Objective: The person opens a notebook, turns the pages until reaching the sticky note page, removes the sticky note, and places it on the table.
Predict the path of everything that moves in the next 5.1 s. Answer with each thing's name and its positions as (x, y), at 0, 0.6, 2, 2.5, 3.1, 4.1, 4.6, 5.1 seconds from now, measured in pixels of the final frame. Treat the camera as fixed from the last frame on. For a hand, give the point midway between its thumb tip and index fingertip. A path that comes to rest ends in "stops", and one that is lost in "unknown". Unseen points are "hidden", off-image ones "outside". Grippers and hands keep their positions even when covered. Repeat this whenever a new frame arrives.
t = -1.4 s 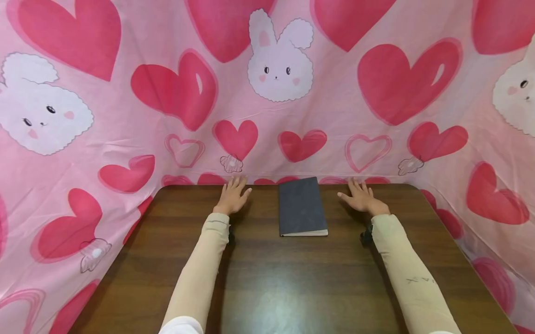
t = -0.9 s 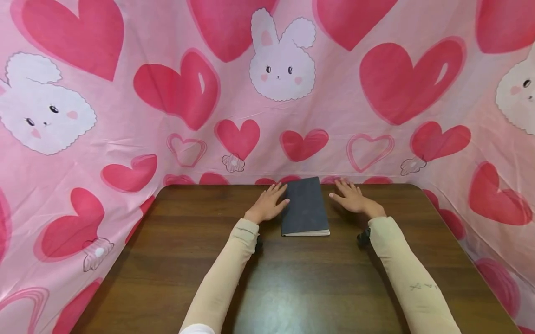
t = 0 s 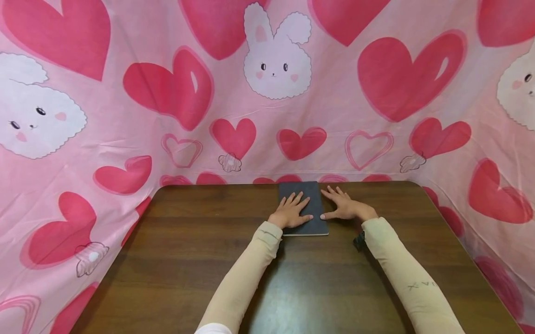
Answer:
dark-covered notebook: (303, 209) (303, 209) (303, 208) (301, 209) (298, 210) (281, 210) stops
right hand: (323, 204) (325, 209) (315, 192) (315, 199) (316, 213) stops

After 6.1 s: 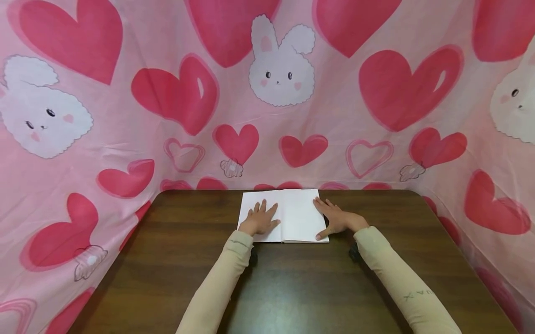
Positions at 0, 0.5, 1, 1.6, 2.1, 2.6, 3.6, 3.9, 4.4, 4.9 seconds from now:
left hand: (278, 214) (292, 221) (295, 239) (294, 241) (291, 239) (287, 238) (274, 216) (266, 217) (249, 221) (237, 233)

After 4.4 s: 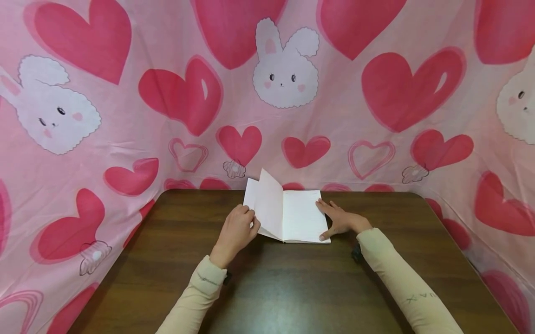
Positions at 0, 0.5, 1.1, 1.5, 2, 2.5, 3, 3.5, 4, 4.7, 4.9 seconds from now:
left hand: (252, 222) (240, 234) (238, 240) (238, 241) (260, 218) (283, 212) (278, 214) (278, 216) (278, 215) (283, 218) (287, 229)

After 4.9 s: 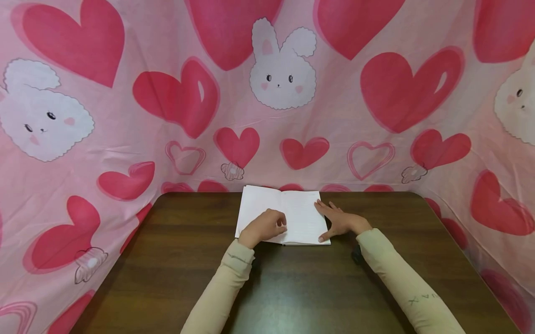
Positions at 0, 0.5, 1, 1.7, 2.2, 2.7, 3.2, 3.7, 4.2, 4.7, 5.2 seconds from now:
left hand: (286, 231) (293, 246) (294, 244) (289, 241) (286, 241) (282, 238) (279, 224) (278, 219) (265, 221) (242, 232) (235, 241)

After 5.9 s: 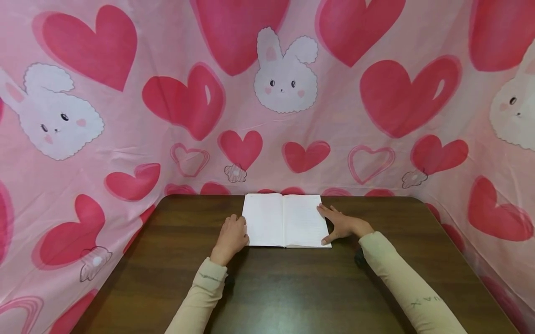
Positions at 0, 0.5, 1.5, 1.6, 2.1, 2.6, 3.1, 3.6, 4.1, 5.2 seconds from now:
left hand: (244, 233) (276, 217) (279, 222) (279, 222) (279, 222) (286, 230) (297, 247) (296, 244) (290, 242) (275, 222)

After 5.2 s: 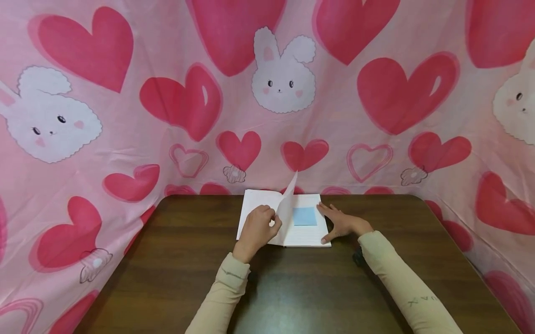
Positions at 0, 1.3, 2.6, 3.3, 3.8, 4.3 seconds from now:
left hand: (275, 221) (249, 225) (240, 242) (277, 214) stops

